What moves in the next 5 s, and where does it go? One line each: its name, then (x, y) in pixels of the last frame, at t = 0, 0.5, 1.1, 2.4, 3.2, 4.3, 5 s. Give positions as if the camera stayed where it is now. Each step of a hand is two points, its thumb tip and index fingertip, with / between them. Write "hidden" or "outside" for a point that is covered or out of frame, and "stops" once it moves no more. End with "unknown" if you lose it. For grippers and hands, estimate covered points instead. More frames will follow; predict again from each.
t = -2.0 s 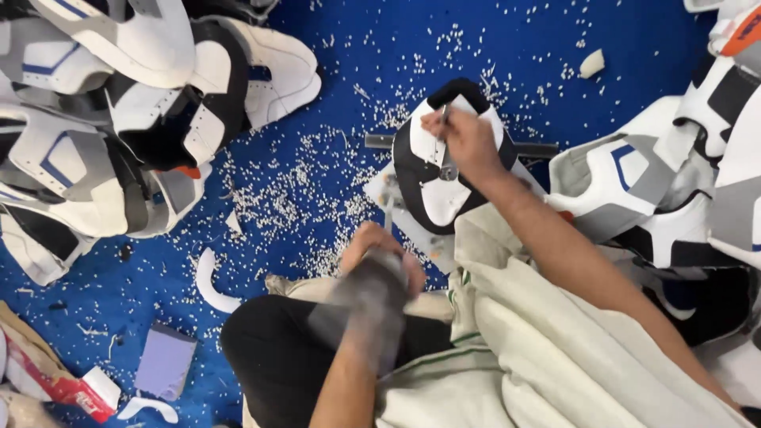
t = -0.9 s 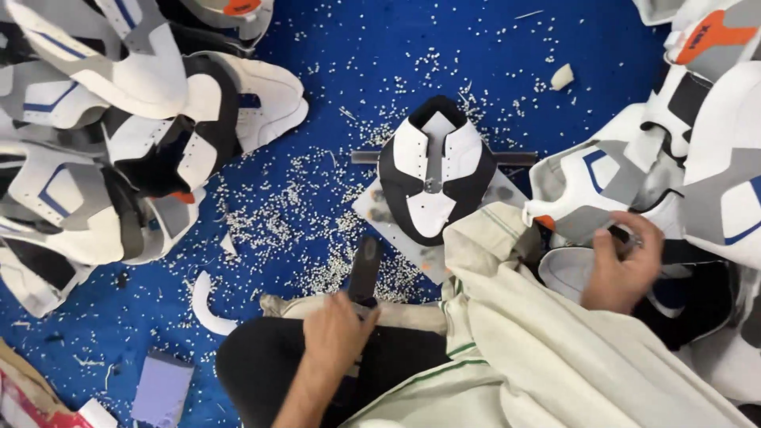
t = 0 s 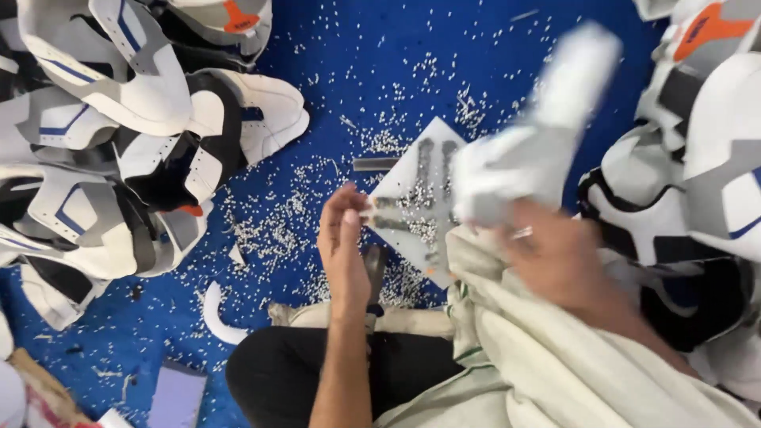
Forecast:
flat metal striking bar with taped handle: (373, 285) (373, 285) (373, 285) (373, 285) (351, 284) (376, 251) (383, 247)
small metal hole punch: (572, 187) (504, 116) hidden hidden (464, 162) (455, 189) hidden
white and grey shoe upper with blue stripes: (529, 149) (423, 143) (424, 170) (423, 172) (415, 181) stops
left hand: (355, 212)/(354, 194) (382, 149)/(378, 131) (400, 235)/(423, 205) (417, 239)/(434, 212) (410, 322)/(389, 276) (425, 306)/(401, 287) (422, 296)/(402, 286)
right hand: (502, 235)/(499, 214) (458, 130)/(489, 76) (477, 208)/(449, 181) (482, 211)/(462, 186) (455, 178)/(453, 176) (449, 194)/(441, 191) (453, 198)/(437, 188)

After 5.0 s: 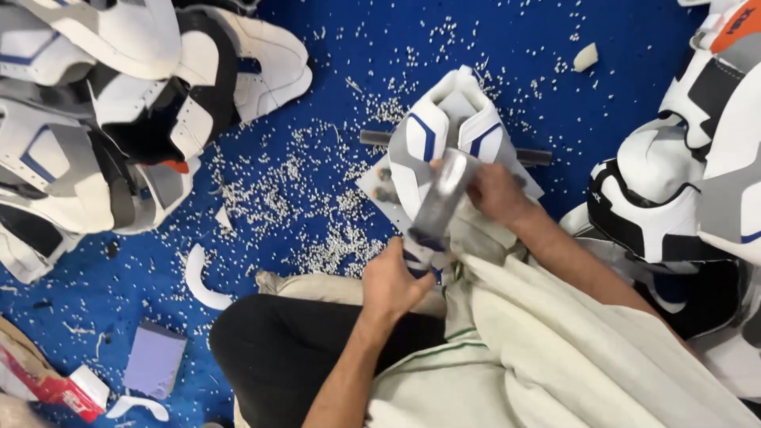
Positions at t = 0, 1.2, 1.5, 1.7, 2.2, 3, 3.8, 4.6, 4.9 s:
flat metal striking bar with taped handle: (436, 214) (422, 214) (426, 229) (428, 198) (439, 185) (324, 389) (394, 199) (413, 195) (351, 279)
small metal hole punch: hidden (474, 113) (467, 139) (494, 98) (468, 120) (432, 152) (442, 120) (443, 109) (443, 104)
left hand: (426, 272)/(407, 260) (435, 271)/(404, 257) (434, 256)/(407, 243) (434, 261)/(405, 244) (436, 251)/(405, 227) (408, 325)/(363, 294) (413, 258)/(386, 248) (417, 250)/(394, 237) (413, 272)/(379, 259)
right hand: (463, 174)/(447, 161) (473, 101)/(466, 109) (465, 135)/(456, 131) (489, 96)/(476, 105) (457, 130)/(452, 125) (429, 159)/(420, 159) (431, 123)/(425, 126) (440, 147)/(433, 138) (437, 106)/(432, 108)

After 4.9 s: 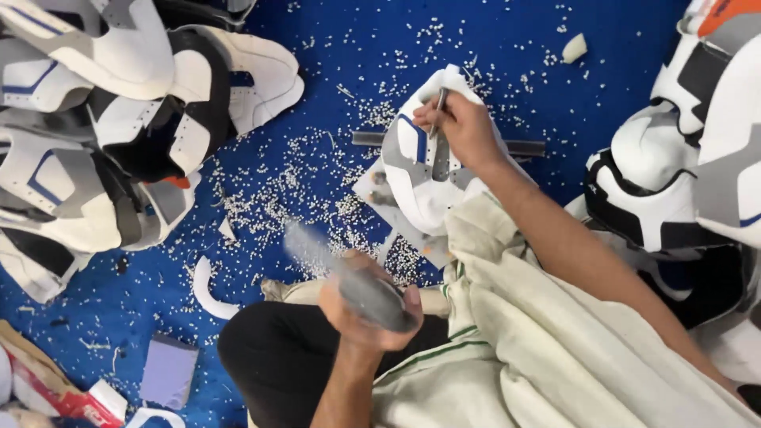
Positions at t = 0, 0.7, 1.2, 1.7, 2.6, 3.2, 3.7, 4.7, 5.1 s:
flat metal striking bar with taped handle: (351, 283) (386, 227) (381, 240) (381, 240) (381, 240) (381, 240) (381, 240) (355, 240) (422, 209)
small metal hole punch: (439, 109) (427, 130) (556, 116) hidden hidden hidden hidden (448, 157) (463, 155)
white and grey shoe upper with blue stripes: (435, 152) (435, 152) (435, 152) outside (50, 49) stops
white and grey shoe upper with blue stripes: hidden hidden outside outside (421, 206) (441, 149) stops
left hand: (413, 275)/(379, 262) (408, 247)/(385, 228) (381, 243)/(355, 212) (317, 138)/(310, 129) (394, 184)/(396, 169) (420, 214)/(429, 189) (442, 243)/(437, 226) (401, 321)/(345, 260) (430, 266)/(407, 247)
right hand: (432, 111)/(428, 114) (429, 134)/(419, 129) (542, 122)/(535, 111) outside (457, 188)/(465, 164) (480, 210)/(459, 178) (478, 190)/(466, 178) (450, 164)/(438, 163) (465, 154)/(456, 148)

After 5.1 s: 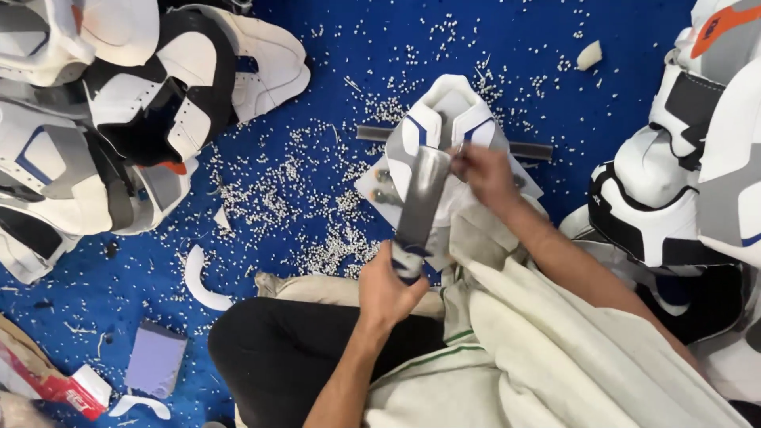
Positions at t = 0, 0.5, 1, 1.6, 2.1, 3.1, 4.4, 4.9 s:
flat metal striking bar with taped handle: (419, 212) (329, 385) (346, 321) (425, 194) (304, 358) (413, 192) (304, 298) (378, 207)
small metal hole punch: (460, 157) (448, 143) (453, 132) (453, 118) (453, 106) (469, 112) (424, 134) (432, 118)
left hand: (426, 270)/(403, 251) (421, 302)/(387, 288) (413, 270)/(381, 250) (423, 259)/(400, 237) (415, 284)/(382, 267) (420, 252)/(393, 227) (393, 308)/(350, 287) (404, 272)/(373, 257)
right hand: (462, 157)/(453, 151) (445, 151)/(436, 151) (447, 136)/(438, 142) (449, 152)/(432, 145) (448, 115)/(438, 116) (459, 118)/(451, 111) (418, 135)/(413, 140) (423, 128)/(417, 132)

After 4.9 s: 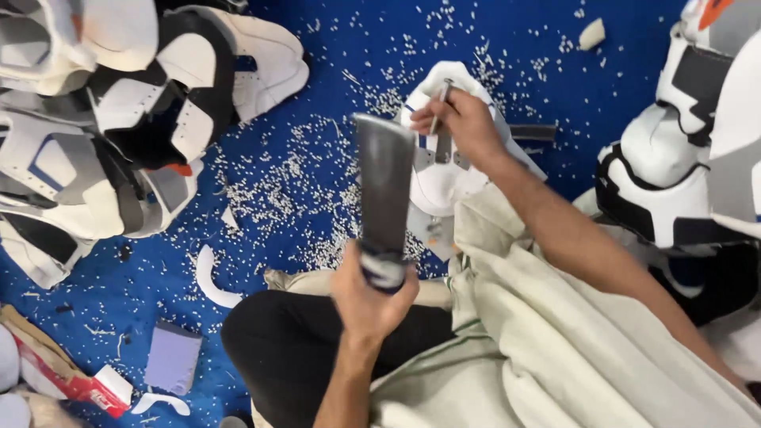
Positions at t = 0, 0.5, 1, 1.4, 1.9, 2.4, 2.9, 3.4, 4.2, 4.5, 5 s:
flat metal striking bar with taped handle: (384, 200) (377, 204) (376, 201) (400, 186) (398, 196) (390, 254) (390, 254) (390, 254) (390, 254) (390, 254) (378, 256)
small metal hole punch: (440, 106) (432, 94) (437, 84) (445, 99) (456, 100) (597, 59) outside hidden hidden hidden (453, 135)
white and grey shoe upper with blue stripes: (447, 140) (447, 140) (447, 140) (447, 140) (447, 140) (447, 140) outside (101, 107) hidden hidden hidden
white and grey shoe upper with blue stripes: hidden hidden hidden hidden hidden outside outside (449, 163) (446, 118) (444, 134) (445, 134)
white shoe upper with pale lining and orange tab: hidden hidden hidden hidden hidden hidden hidden (396, 114) (274, 147) stops
left hand: (411, 265)/(380, 250) (411, 261)/(383, 249) (410, 262)/(379, 251) (412, 243)/(388, 231) (409, 256)/(382, 231) (388, 232)/(354, 217) (340, 124)/(339, 117) (379, 168)/(370, 161) (415, 190)/(435, 164) (432, 212)/(447, 186) (383, 302)/(356, 251)
right hand: (431, 116)/(424, 121) (429, 98)/(421, 102) (433, 77)/(427, 84) (431, 99)/(425, 99) (451, 98)/(443, 98) (608, 43)/(582, 52) (740, 33)/(750, 30) (470, 204)/(472, 186) (493, 183)/(466, 152) (484, 175)/(465, 159) (449, 142)/(445, 141)

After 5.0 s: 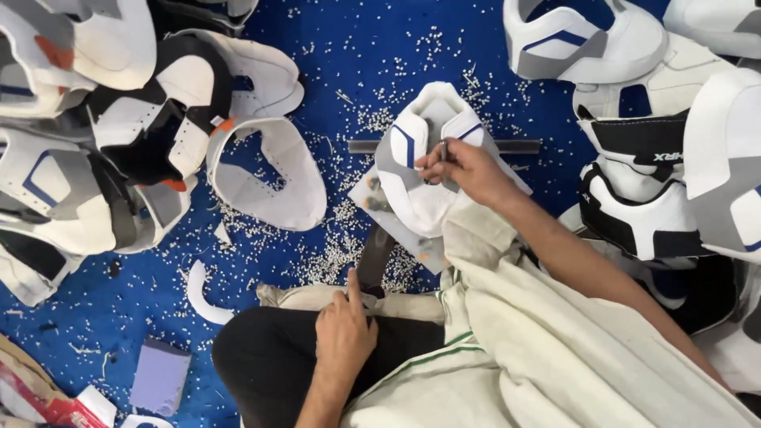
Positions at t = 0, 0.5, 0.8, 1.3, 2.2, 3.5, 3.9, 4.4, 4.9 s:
flat metal striking bar with taped handle: (370, 273) (354, 240) (414, 240) (320, 287) (417, 201) (392, 208) (417, 188) (312, 276) (387, 224)
small metal hole punch: (444, 155) (437, 161) (442, 185) (452, 140) (455, 146) (466, 113) (456, 123) (419, 152) (427, 166)
left hand: (375, 320)/(348, 268) (388, 328)/(343, 273) (419, 281)/(402, 269) (404, 312)/(368, 296) (427, 260)/(403, 247) (420, 279)/(392, 263) (425, 248)/(401, 235) (387, 311)/(355, 306) (406, 275)/(383, 265)
right hand: (440, 161)/(437, 160) (437, 169)/(429, 168) (444, 184)/(426, 173) (444, 148)/(440, 150) (449, 156)/(443, 151) (462, 102)/(454, 111) (456, 129)/(448, 123) (414, 157)/(407, 159) (420, 170)/(411, 164)

